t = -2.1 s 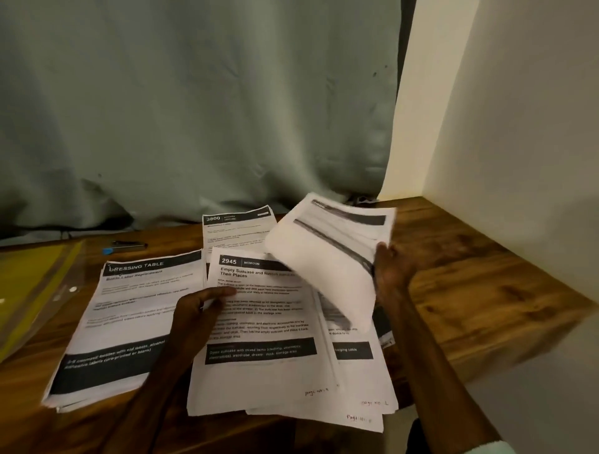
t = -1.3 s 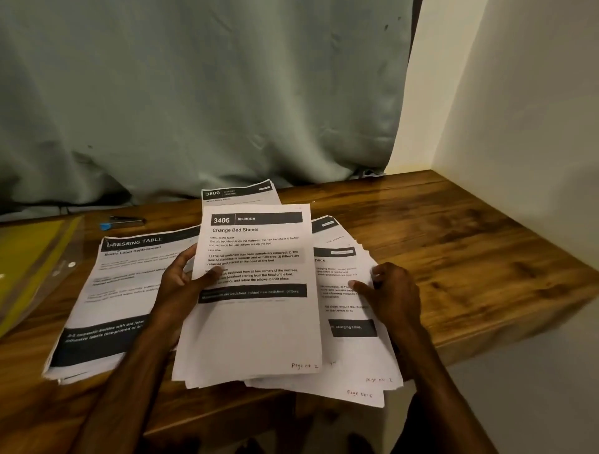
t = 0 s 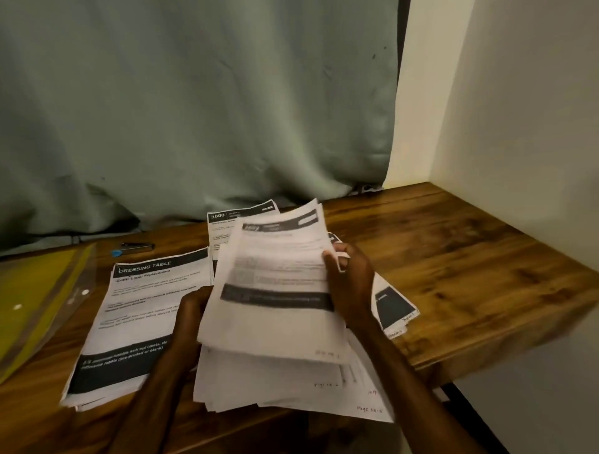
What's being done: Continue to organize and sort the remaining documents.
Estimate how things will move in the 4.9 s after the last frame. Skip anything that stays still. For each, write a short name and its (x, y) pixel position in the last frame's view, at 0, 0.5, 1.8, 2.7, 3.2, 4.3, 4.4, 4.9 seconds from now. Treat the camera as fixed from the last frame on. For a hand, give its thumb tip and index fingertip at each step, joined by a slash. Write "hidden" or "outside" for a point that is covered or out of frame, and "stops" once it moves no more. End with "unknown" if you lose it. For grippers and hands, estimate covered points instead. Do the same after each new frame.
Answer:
stack of printed bedroom task sheets: (262, 370) (262, 317) (260, 311) (266, 307) (263, 313) (268, 324) stops
Prepare Coffee page: (355, 327) (354, 327) (361, 298) (335, 299) hidden hidden hidden hidden
Prepare bedtime environment page: (360, 393) (360, 393) (360, 393) (360, 393) (360, 393) (356, 323) (356, 323) (366, 313)
left hand: (222, 288)/(232, 295) (231, 289)/(230, 281) (226, 285)/(226, 274) (223, 278)/(205, 258) (226, 284)/(229, 278) (230, 289)/(230, 278) (231, 289)/(229, 278) (228, 288)/(220, 282)
right hand: (327, 248)/(329, 249) (351, 288)/(367, 285) (380, 275)/(380, 270) (331, 267)/(329, 264) (346, 276)/(339, 277) (370, 277)/(375, 273) (363, 284)/(371, 273) (380, 276)/(387, 266)

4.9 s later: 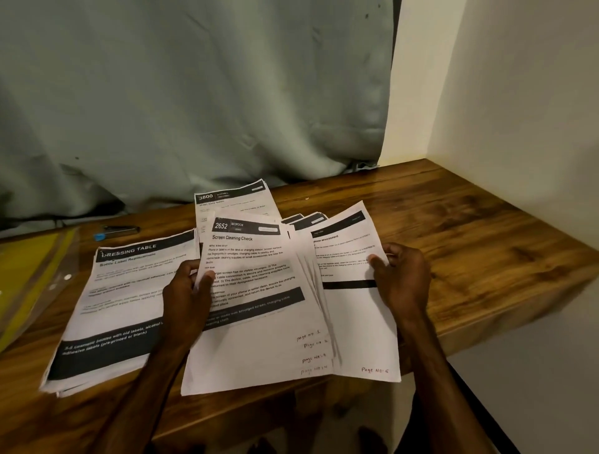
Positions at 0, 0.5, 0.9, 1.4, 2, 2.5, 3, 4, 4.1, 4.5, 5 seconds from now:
stack of printed bedroom task sheets: (256, 302) (254, 301) (248, 292) (235, 281) (222, 271) (215, 269) (216, 268) (255, 295) (255, 296) (259, 309) (264, 309)
Prepare bedtime environment page: (354, 295) (356, 289) (370, 278) (412, 218) (397, 220) (347, 254) (327, 271) (327, 305) (327, 305) hidden hidden
left hand: (213, 271)/(206, 264) (210, 267)/(202, 259) (197, 265)/(191, 253) (190, 263)/(184, 251) (193, 259)/(192, 257) (195, 257)/(198, 259) (194, 258)/(198, 254) (203, 269)/(201, 260) (203, 268)/(200, 260) (214, 266)/(205, 266) (221, 275)/(207, 274)
right hand: (371, 256)/(378, 246) (381, 254)/(388, 245) (403, 243)/(415, 233) (466, 192)/(475, 186) (437, 201)/(443, 195) (383, 222)/(381, 217) (366, 232)/(358, 231) (325, 252)/(329, 266) (321, 250)/(326, 267) (316, 260)/(317, 272) (288, 268)/(300, 251)

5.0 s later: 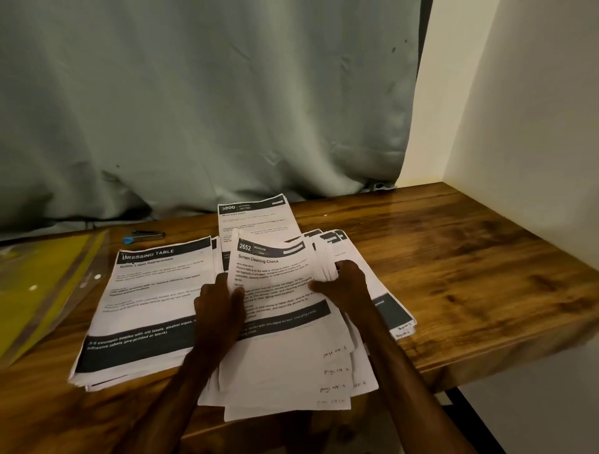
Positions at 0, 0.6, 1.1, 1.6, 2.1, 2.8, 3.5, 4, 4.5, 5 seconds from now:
stack of printed bedroom task sheets: (283, 320) (298, 205) (321, 238) (320, 234) (316, 236) (329, 228) (323, 224) (334, 232) (334, 233) (337, 238)
left hand: (243, 284)/(228, 282) (252, 199)/(255, 195) (291, 218)/(281, 204) (270, 140)/(271, 155) (247, 144)/(255, 143) (264, 115)/(254, 130) (282, 171)/(282, 166) (297, 181)/(303, 178) (295, 176)/(304, 180) (292, 165)/(299, 178)
right hand: (308, 281)/(320, 266) (343, 196)/(351, 180) (352, 221)/(362, 206) (364, 161)/(371, 161) (374, 127)/(368, 133) (366, 185)/(369, 180) (364, 189)/(372, 175) (370, 196)/(382, 182) (381, 170)/(379, 166) (369, 190)/(372, 180)

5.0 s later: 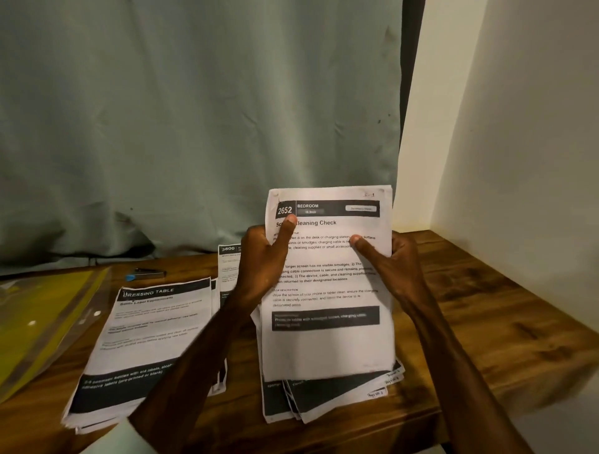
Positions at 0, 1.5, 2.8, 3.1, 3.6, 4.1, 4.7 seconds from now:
stack of printed bedroom task sheets: (328, 283) (319, 383) stops
left hand: (290, 218)/(296, 229) (317, 290)/(312, 291) (319, 295)/(310, 281) (316, 294)/(313, 286) (317, 294)/(315, 289) (317, 307)/(314, 301) (318, 295)/(312, 285)
right hand: (357, 241)/(359, 233) (326, 322)/(326, 314) (326, 322)/(324, 315) stops

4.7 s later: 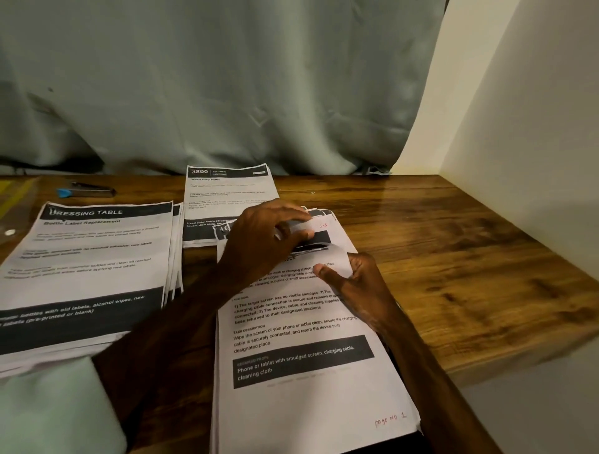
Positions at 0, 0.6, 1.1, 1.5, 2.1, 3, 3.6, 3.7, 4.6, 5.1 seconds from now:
left hand: (312, 228)/(305, 215) (311, 227)/(307, 212) (312, 237)/(305, 229) (303, 213)/(302, 213) (315, 232)/(308, 228) (318, 235)/(307, 225) (316, 228)/(309, 223) (313, 227)/(308, 224) (314, 218)/(308, 219) (320, 237)/(311, 227)

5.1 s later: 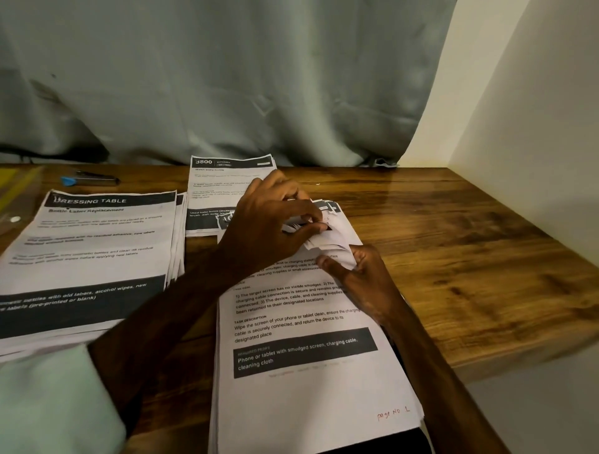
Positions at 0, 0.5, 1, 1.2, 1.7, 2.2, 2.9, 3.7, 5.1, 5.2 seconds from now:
stack of printed bedroom task sheets: (304, 326) (305, 324) (304, 324) (304, 324) (306, 324) (324, 237) (326, 164) (383, 181) (446, 246) (446, 246)
left hand: (324, 226)/(315, 216) (319, 219)/(311, 229) (320, 226)/(320, 213) (318, 223)/(318, 211) (326, 222)/(323, 216) (273, 159)/(264, 158) (300, 187)/(290, 179) (318, 204)/(329, 204) (257, 266)/(230, 244) (267, 271)/(243, 245)
right hand: (322, 258)/(316, 252) (319, 259)/(314, 244) (319, 258)/(317, 249) (320, 258)/(316, 249) (321, 258)/(317, 253) (369, 181)/(365, 185) (369, 164)/(374, 158) (422, 184)/(425, 190) (315, 263)/(346, 237) (314, 262)/(345, 235)

